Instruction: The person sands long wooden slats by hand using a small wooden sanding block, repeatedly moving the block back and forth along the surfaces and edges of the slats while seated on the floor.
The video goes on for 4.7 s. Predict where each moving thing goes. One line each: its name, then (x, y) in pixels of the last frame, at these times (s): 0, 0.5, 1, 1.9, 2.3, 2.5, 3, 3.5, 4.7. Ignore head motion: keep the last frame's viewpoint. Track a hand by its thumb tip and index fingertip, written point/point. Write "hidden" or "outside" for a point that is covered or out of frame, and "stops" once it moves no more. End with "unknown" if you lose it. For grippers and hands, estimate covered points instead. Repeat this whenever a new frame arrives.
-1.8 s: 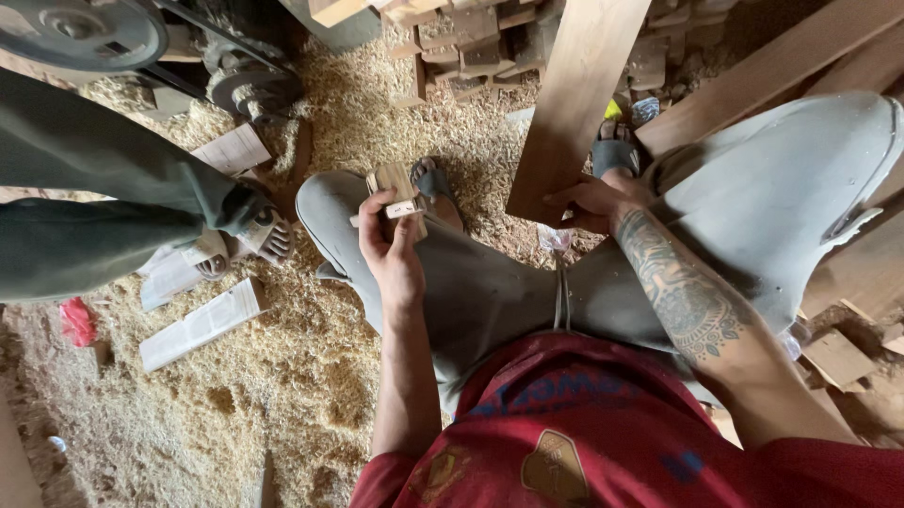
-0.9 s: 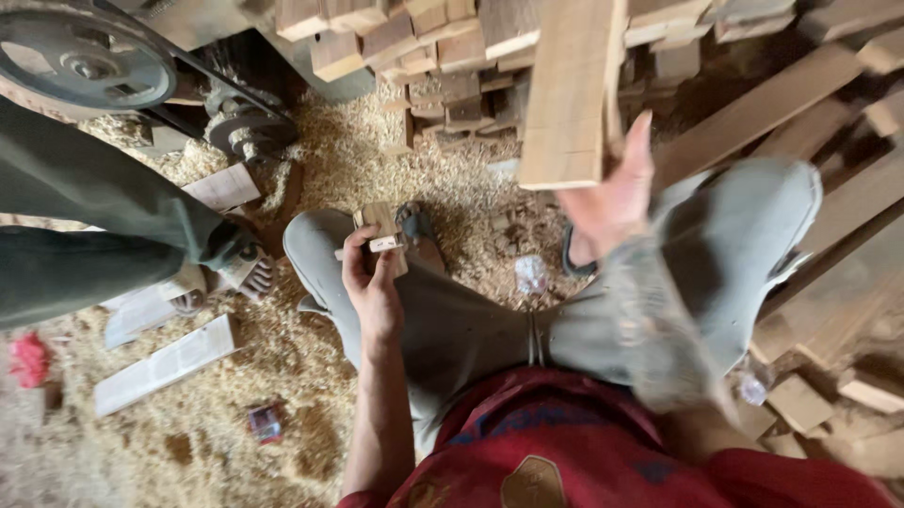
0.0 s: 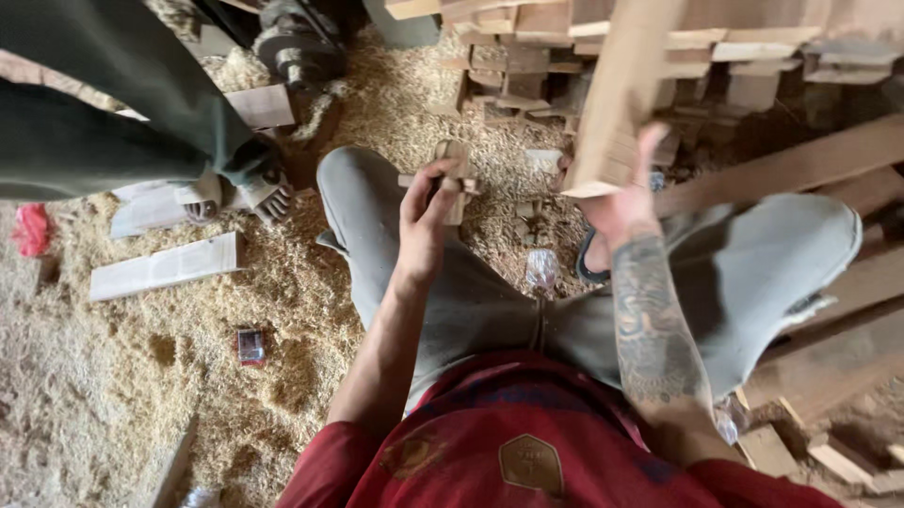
long pale wooden slat: (631, 71) (630, 92) (627, 86) (614, 81) (620, 56) (612, 45) (620, 57) (624, 56) (615, 54)
small wooden block tool with crossbar: (451, 182) (576, 159) (593, 163) (593, 122) (595, 111) (598, 133) (601, 107) (591, 155) (573, 178)
left hand: (452, 187)/(459, 165) (592, 173)/(586, 128) (612, 175)/(606, 139) (613, 138)/(608, 104) (614, 120)/(610, 83) (605, 142)/(606, 110) (613, 130)/(615, 90) (614, 158)/(613, 120) (591, 187)/(582, 161)
right hand: (667, 130)/(595, 127) (636, 145)/(599, 133) (638, 140)/(597, 133) (615, 154)/(586, 135) (608, 149)/(583, 132) (608, 153)/(583, 132) (619, 157)/(601, 135) (640, 141)/(605, 115) (625, 126)/(587, 129)

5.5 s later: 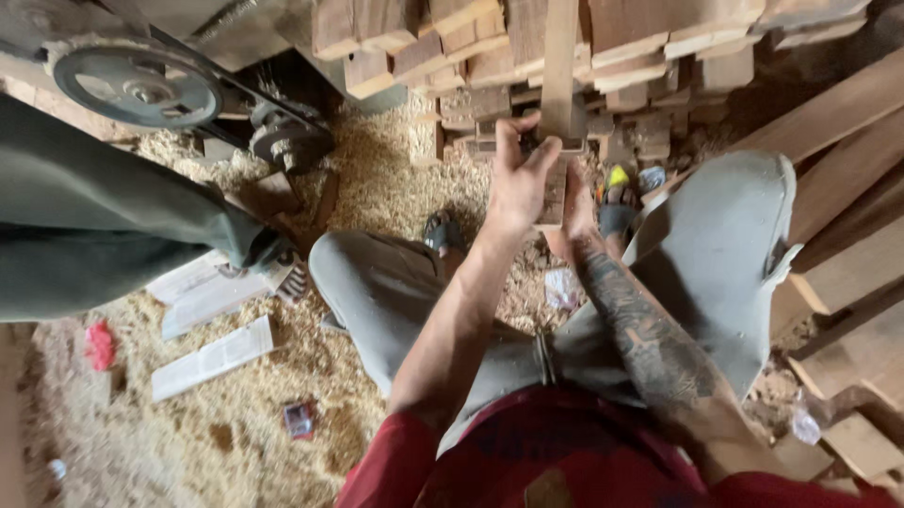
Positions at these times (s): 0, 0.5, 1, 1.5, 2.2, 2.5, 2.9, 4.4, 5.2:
long pale wooden slat: (559, 71) (552, 61) outside outside outside (541, 54) (539, 51) (484, 87) (545, 161)
small wooden block tool with crossbar: (530, 143) (530, 208) (467, 125) (496, 155) (492, 170) (517, 130) (514, 163) (456, 205) (448, 354)
left hand: (551, 153)/(543, 133) (558, 189)/(563, 181) (484, 132)/(469, 105) (506, 161)/(499, 130) (508, 172)/(492, 143) (536, 137)/(524, 113) (536, 165)/(517, 142) (491, 209)/(451, 170) (475, 379)/(447, 335)
right hand: (578, 161)/(546, 162) (564, 156)/(541, 158) (511, 137)/(488, 136) (531, 97)/(494, 102) (541, 122)/(511, 117) (559, 153)/(540, 136) (567, 148)/(544, 129) (543, 116)/(514, 132) outside

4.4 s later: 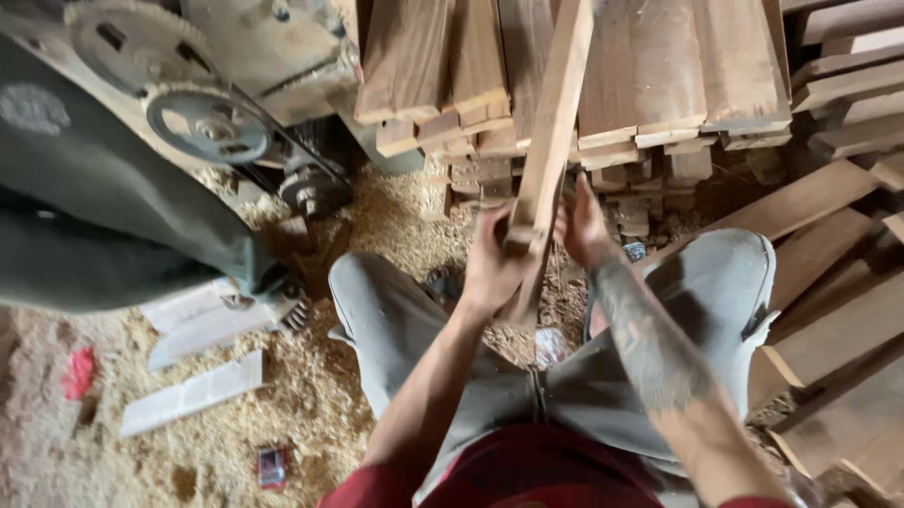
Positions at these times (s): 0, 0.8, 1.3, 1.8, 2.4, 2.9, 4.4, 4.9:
long pale wooden slat: (551, 141) (591, 211) (560, 256) (562, 264) (553, 273) (568, 276) (569, 267) (600, 248)
small wooden block tool with crossbar: (508, 237) (486, 373) (641, 132) (652, 133) (670, 79) (651, 150) (701, 36) (567, 207)
left hand: (538, 246)/(511, 205) (506, 402)/(490, 352) (659, 138)/(658, 110) (676, 137)/(670, 112) (695, 88)/(691, 67) (674, 144)/(678, 119) (725, 47)/(712, 45) (550, 190)/(559, 180)
right hand: (582, 178)/(552, 189) (682, 67)/(635, 78) (684, 80)/(646, 82) (684, 91)/(644, 89) (660, 108)/(637, 104) (685, 103)/(645, 99) (699, 104)/(663, 95) (766, 89)/(714, 87)

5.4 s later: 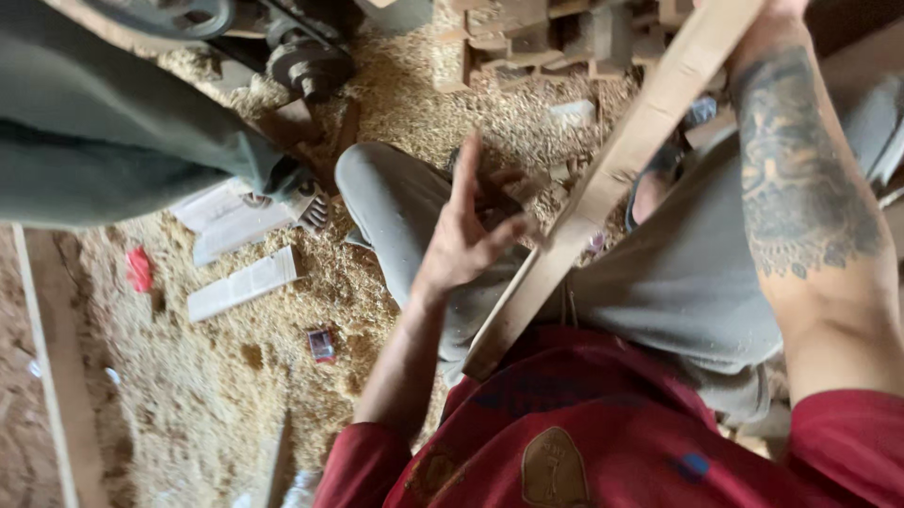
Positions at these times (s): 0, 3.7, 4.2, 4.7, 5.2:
long pale wooden slat: hidden (616, 176) (695, 120) (532, 51) (576, 75)
small wooden block tool with crossbar: (501, 200) (607, 202) (509, 149) (481, 233) (528, 222)
left hand: (512, 205)/(482, 139) (631, 199)/(632, 199) (491, 148)/(495, 148) (464, 212)/(473, 208) (519, 220)/(519, 219)

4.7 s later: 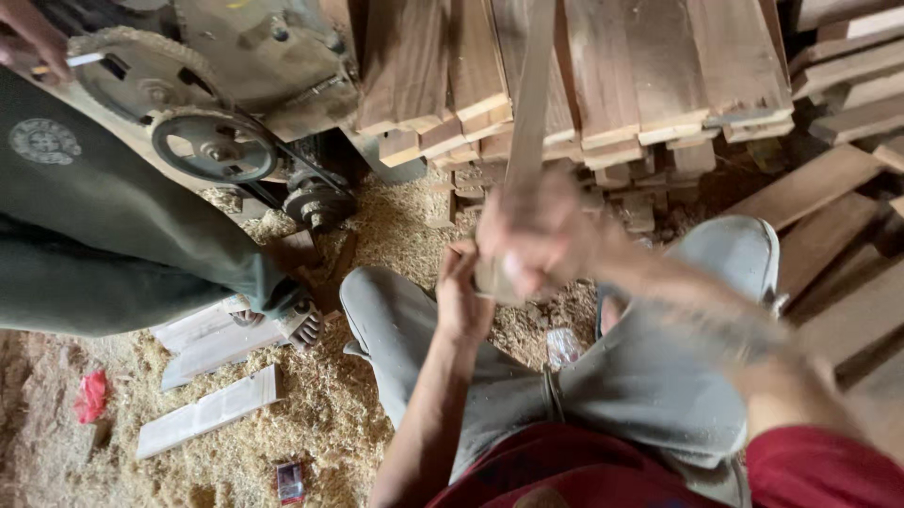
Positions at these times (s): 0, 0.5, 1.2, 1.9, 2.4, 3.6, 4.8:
long pale wooden slat: (531, 120) (567, 148) (590, 188) (579, 183) (580, 189) (577, 192) (576, 201)
small wooden block tool with crossbar: (483, 271) (524, 267) (555, 281) (555, 250) (549, 239) (554, 254) (552, 296)
left hand: (469, 252)/(477, 248) (517, 264)/(516, 264) (555, 316)/(559, 245) (559, 257)/(543, 195) (571, 254)/(572, 219) (567, 263)/(566, 243) (572, 304)/(578, 293)
right hand: (505, 243)/(509, 247) (590, 239)/(557, 235) (613, 252)/(571, 239) (591, 254)/(565, 244) (592, 255)/(567, 233) (594, 252)/(568, 239) (629, 241)/(558, 222)

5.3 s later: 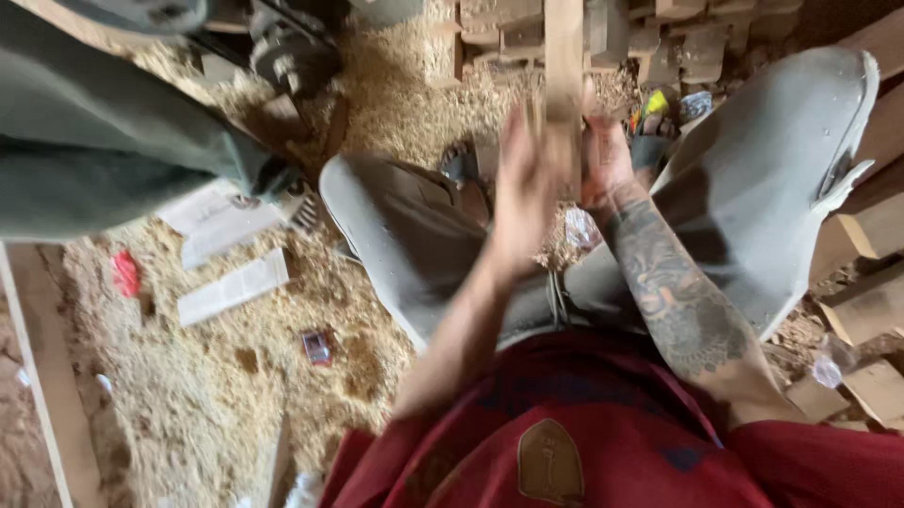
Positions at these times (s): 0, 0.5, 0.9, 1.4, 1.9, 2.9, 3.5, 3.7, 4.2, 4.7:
long pale wooden slat: (564, 56) (567, 69) (568, 70) (574, 65) (562, 60) (564, 39) (492, 18) (471, 45) (521, 155) (520, 181)
small wooden block tool with crossbar: (533, 145) (536, 195) (540, 187) (549, 139) (537, 126) (501, 228) (456, 65) (432, 105) (450, 241) (548, 2)
left hand: (562, 166)/(551, 126) (557, 206)/(561, 198) (569, 189)/(569, 182) (566, 145)/(571, 144) (563, 134)/(567, 126) (523, 229)/(529, 215) (487, 94)/(464, 47) (456, 120)/(439, 76) (484, 285)/(462, 245) (574, 36)/(571, 18)
right hand: (607, 105)/(556, 107) (590, 107)/(554, 105) (590, 99)/(554, 101) (606, 123)/(542, 112) (586, 120)/(565, 115) (605, 81)/(549, 102) (514, 149)/(479, 160) (501, 156)/(475, 160) outside outside

